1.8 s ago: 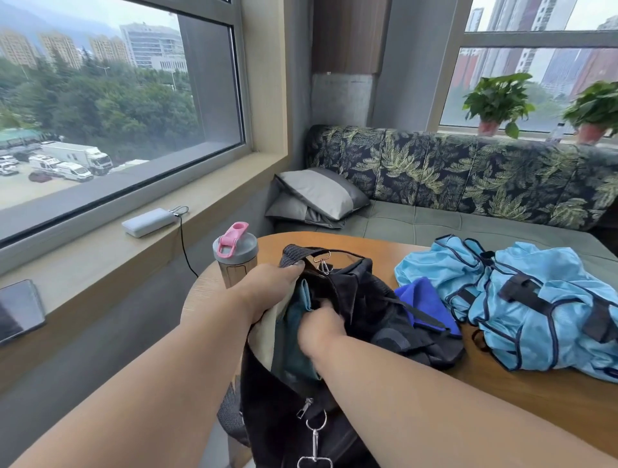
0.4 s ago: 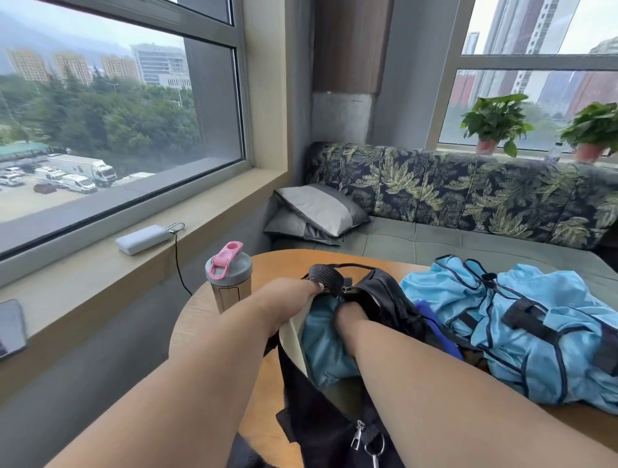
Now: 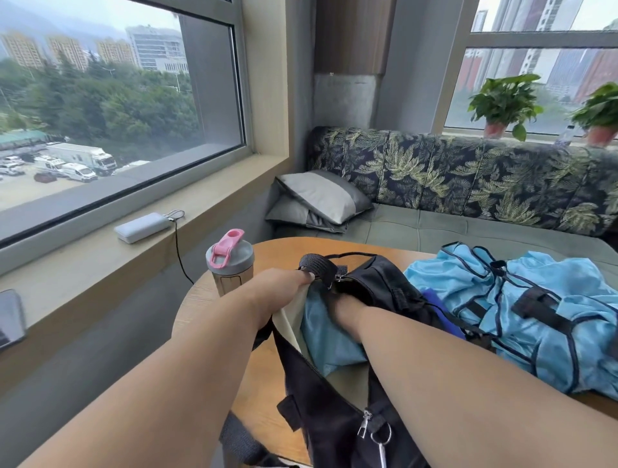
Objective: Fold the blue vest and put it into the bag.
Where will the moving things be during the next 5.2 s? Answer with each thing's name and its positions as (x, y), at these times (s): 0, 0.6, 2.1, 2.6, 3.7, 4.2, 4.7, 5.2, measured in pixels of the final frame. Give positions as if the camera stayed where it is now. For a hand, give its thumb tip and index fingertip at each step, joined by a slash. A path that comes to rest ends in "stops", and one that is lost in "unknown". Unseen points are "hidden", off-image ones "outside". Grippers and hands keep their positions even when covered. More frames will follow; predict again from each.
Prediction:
black duffel bag: (357, 391) (363, 384) (356, 357) (354, 349) (342, 367) (326, 357) (328, 357) (337, 365)
left hand: (313, 273)/(300, 288) (309, 274)/(290, 293) (348, 293)/(323, 262) (400, 389)/(395, 390) (450, 319)/(453, 322) (341, 313)/(346, 304) (324, 344)/(336, 345) (395, 310)/(411, 310)
right hand: (326, 303)/(318, 311) (342, 298)/(336, 300) (454, 346)/(430, 342) (502, 393)/(497, 387) (426, 410)/(426, 425) (457, 377)/(444, 370) (458, 361)/(450, 369) (498, 354)/(487, 359)

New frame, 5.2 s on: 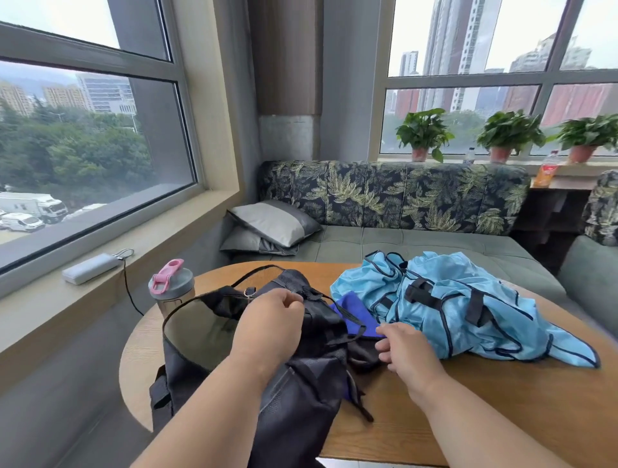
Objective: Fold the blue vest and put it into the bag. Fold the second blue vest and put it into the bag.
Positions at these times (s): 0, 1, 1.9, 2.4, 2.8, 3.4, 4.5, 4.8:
black duffel bag: (285, 371) (242, 350) stops
light blue vest with black trim: (465, 318) (476, 318) (430, 342) (435, 352) (441, 378) (450, 369) (453, 392) (452, 395)
left hand: (291, 303)/(305, 301) (423, 300)/(422, 299) (360, 261)/(369, 264) (368, 270)/(379, 275) (445, 297)/(438, 296) (388, 354)/(388, 362) (417, 337)/(419, 341) (418, 316)/(416, 329)
right hand: (381, 329)/(375, 334) (487, 349)/(478, 351) (497, 312)/(507, 341) (503, 323)/(494, 323) (436, 324)/(441, 327) (500, 304)/(489, 298) (448, 323)/(439, 318) (444, 338)/(440, 324)

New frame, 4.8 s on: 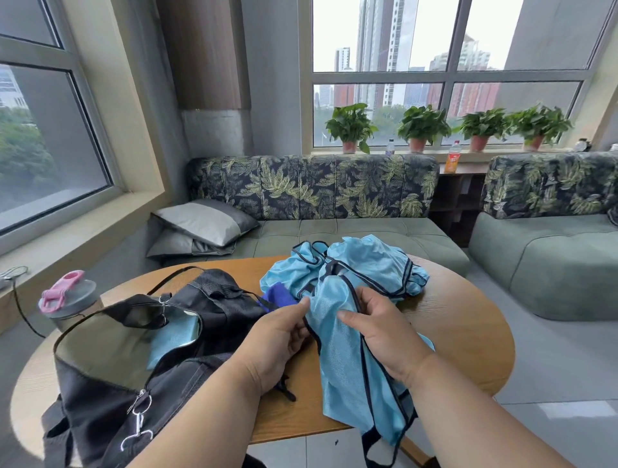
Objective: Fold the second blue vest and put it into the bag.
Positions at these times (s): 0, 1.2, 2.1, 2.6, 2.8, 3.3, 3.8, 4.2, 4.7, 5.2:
light blue vest with black trim: (350, 362) (377, 344) (403, 314) (370, 336) (368, 347) (329, 377) (333, 389) (332, 394) (328, 402) (339, 405)
left hand: (313, 296)/(315, 308) (347, 269)/(352, 261) (297, 355)/(303, 352) (212, 338)/(217, 327) (230, 299)/(231, 305) (286, 266)/(287, 240) (298, 283)/(299, 251) (305, 281)/(310, 275) (298, 289)/(295, 269) (300, 319)/(305, 313)
right hand: (338, 313)/(335, 301) (360, 203)/(350, 210) (419, 83)/(403, 91) (405, 125)/(393, 137) (399, 143)/(387, 152) (346, 266)/(331, 270) (331, 274)/(331, 279) (332, 281)/(331, 280) (332, 298)/(337, 306) (334, 300)/(339, 308)

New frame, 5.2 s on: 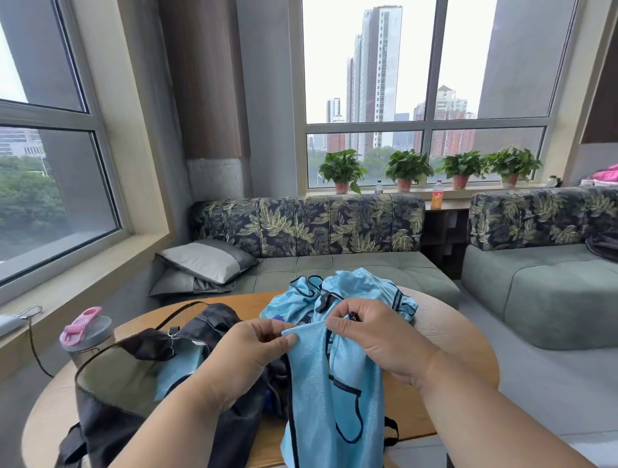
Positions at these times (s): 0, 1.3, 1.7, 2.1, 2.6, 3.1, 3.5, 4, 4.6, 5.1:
light blue vest with black trim: (330, 410) (334, 361) (348, 411) (351, 454) outside outside outside outside outside outside
left hand: (297, 338)/(301, 333) (301, 148)/(314, 148) (341, 184)/(348, 182) (340, 222)/(348, 218) (342, 254)/(343, 258) (302, 289)/(304, 290) (300, 325)/(307, 328) (299, 338)/(301, 334) (294, 341)/(299, 336) (293, 336)/(297, 340)
right hand: (324, 319)/(328, 326) (385, 156)/(396, 123) (349, 184)/(358, 152) (335, 223)/(343, 198) (339, 248)/(365, 225) (339, 346)/(339, 356) (337, 340)/(322, 344) (326, 379)/(309, 363) (312, 381)/(312, 368) (338, 339)/(325, 348)

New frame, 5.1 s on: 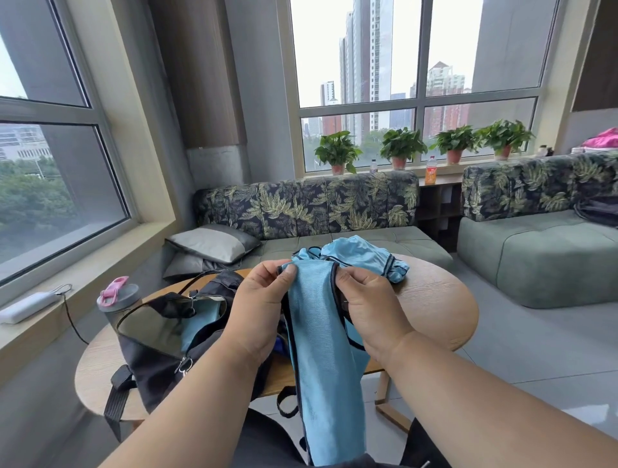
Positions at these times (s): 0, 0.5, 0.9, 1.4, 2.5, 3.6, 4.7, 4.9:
light blue vest with black trim: (326, 367) (323, 368) (320, 369) (319, 372) (323, 370) (315, 351) (320, 355) (329, 353)
left hand: (295, 267)/(298, 269) (283, 266)/(293, 260) (280, 276)/(295, 271) (306, 274)/(307, 280) (299, 269)/(304, 266) (242, 250)/(250, 249) (270, 291)/(314, 316) (282, 298)/(324, 326)
right hand: (329, 266)/(320, 277) (321, 273)/(318, 283) (319, 276)/(318, 288) (325, 296)/(325, 293) (334, 296)/(323, 295) (330, 307)/(328, 296) (328, 279)/(305, 288) (338, 272)/(316, 280)

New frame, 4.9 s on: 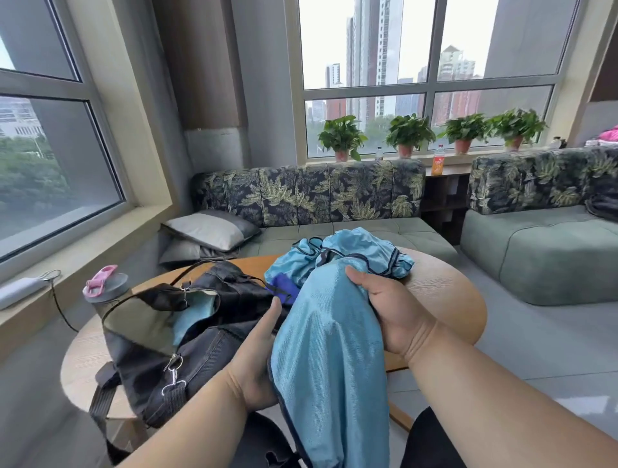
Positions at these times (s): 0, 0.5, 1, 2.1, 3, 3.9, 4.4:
light blue vest with black trim: (330, 362) (350, 354) (346, 359) (341, 365) (347, 364) (334, 350) (341, 357)
left hand: (279, 299)/(325, 331) (318, 322)/(337, 325) (309, 314)/(323, 303) (274, 306)/(324, 334) (292, 299)/(321, 306) (307, 287)/(320, 305) (304, 302)/(326, 312)
right hand: (344, 273)/(318, 281) (357, 266)/(336, 276) (373, 261)/(346, 275) (348, 279)/(327, 280) (356, 284)/(337, 287) (355, 299)/(342, 291) (353, 290)/(343, 282)

